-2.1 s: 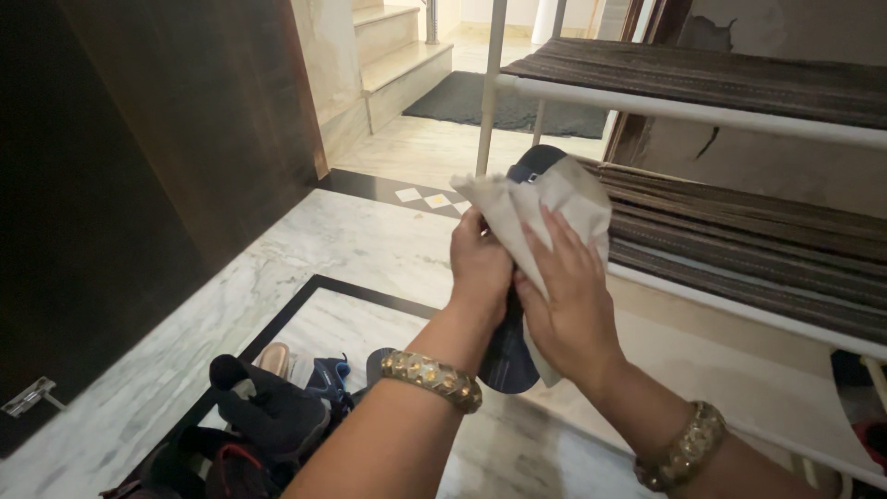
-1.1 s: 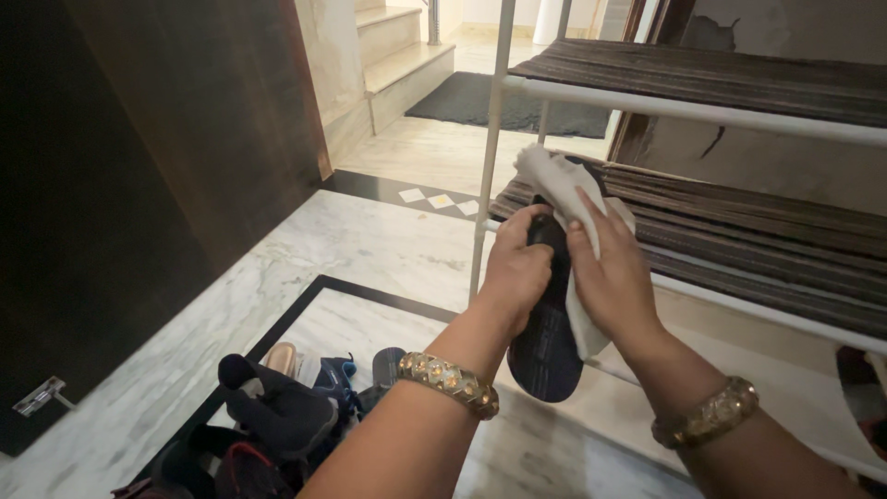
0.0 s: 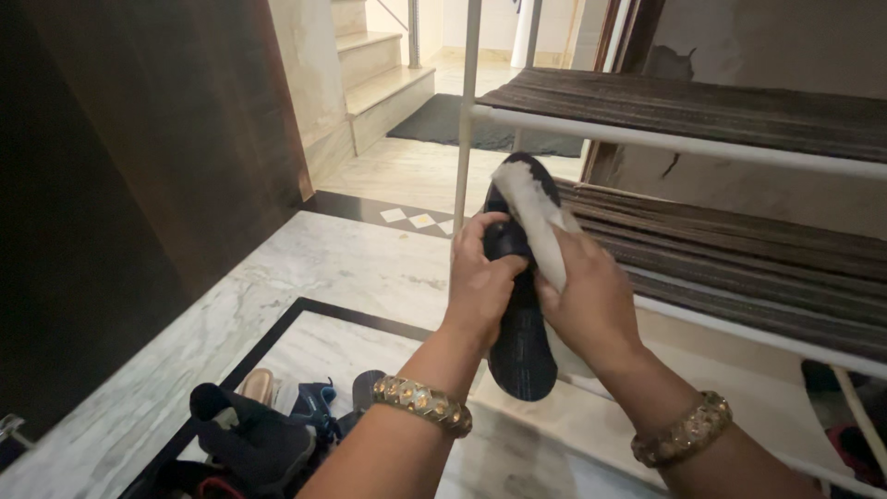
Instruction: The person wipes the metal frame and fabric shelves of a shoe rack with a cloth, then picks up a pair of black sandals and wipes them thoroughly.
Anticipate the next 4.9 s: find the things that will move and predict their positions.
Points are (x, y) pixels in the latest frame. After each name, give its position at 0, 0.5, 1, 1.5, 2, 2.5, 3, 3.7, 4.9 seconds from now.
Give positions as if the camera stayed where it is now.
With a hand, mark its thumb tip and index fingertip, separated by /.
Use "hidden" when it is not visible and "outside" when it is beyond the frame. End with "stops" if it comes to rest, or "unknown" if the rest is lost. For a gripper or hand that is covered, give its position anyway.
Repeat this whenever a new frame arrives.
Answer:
black sandal with buckle: (523, 277) (523, 266) (446, 233) (491, 242) (436, 211) (490, 220) (515, 207) (546, 175) (524, 170)
off-white cloth: (545, 236) (540, 214) (560, 220) (532, 277) (489, 262) (509, 275) (525, 263) (541, 192) (615, 254)
left hand: (519, 264)/(505, 219) (498, 203)/(541, 204) (399, 190)/(441, 196) (494, 219)/(496, 206) (409, 170)/(442, 173) (489, 189)/(495, 183) (508, 184)/(531, 184) (566, 165)/(559, 142) (459, 164)/(535, 163)
right hand: (538, 279)/(551, 228) (561, 248)/(555, 207) (534, 256)/(573, 210) (524, 284)/(527, 261) (496, 305)/(490, 241) (515, 267)/(509, 264) (525, 253)/(509, 226) (545, 227)/(540, 168) (517, 254)/(516, 209)

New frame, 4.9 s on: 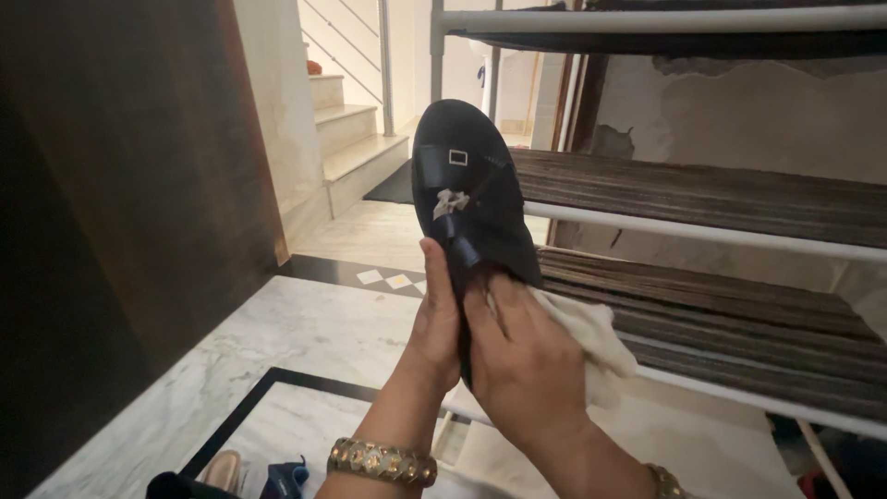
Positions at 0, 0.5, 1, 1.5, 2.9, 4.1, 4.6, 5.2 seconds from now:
black sandal with buckle: (481, 243) (488, 250) (424, 225) (465, 246) (441, 262) (484, 272) (478, 269) (460, 273)
off-white cloth: (561, 322) (569, 322) (501, 284) (559, 301) (513, 272) (496, 227) (483, 220) (489, 222)
left hand: (420, 241)/(492, 234) (422, 256)/(488, 241) (359, 243)/(435, 220) (413, 251)/(487, 248) (388, 258)/(454, 247) (478, 281)/(460, 245) (458, 272)/(451, 251) (434, 268)/(423, 217)
right hand: (475, 323)/(471, 282) (481, 316)/(474, 300) (488, 358)/(451, 308) (493, 335)/(472, 296) (490, 312)/(509, 244) (482, 308)/(443, 259) (457, 297)/(447, 236) (495, 295)/(486, 245)

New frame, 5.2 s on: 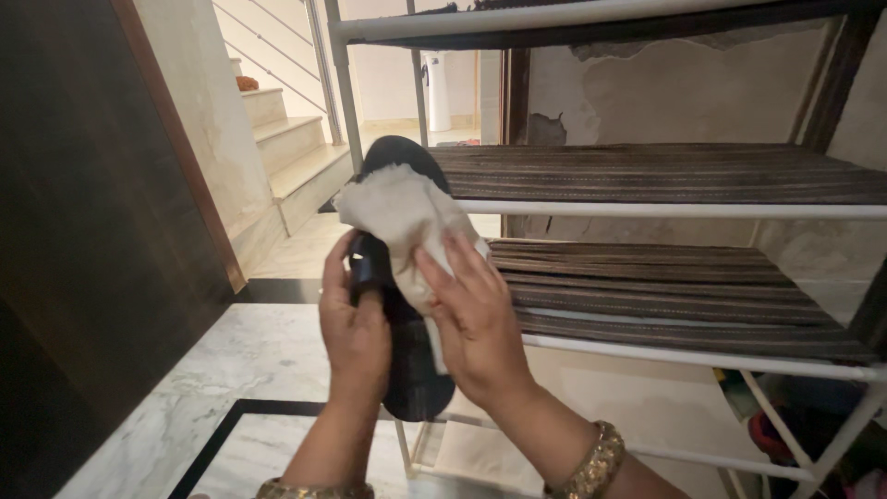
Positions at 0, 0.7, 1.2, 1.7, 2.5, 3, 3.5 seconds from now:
black sandal with buckle: (399, 281) (398, 273) (454, 279) (372, 252) (328, 292) (300, 276) (383, 277)
off-white cloth: (416, 229) (426, 235) (460, 254) (337, 201) (295, 225) (300, 272) (375, 214)
left hand: (372, 279)/(355, 230) (373, 280)/(362, 232) (401, 277)/(420, 261) (329, 252)/(329, 221) (292, 280)/(288, 242) (265, 282)/(247, 246) (356, 285)/(341, 238)
right hand: (431, 299)/(415, 252) (444, 290)/(435, 243) (376, 289)/(357, 242) (325, 264)/(348, 185) (309, 251)/(312, 217) (338, 351)/(336, 289) (395, 227)/(398, 194)

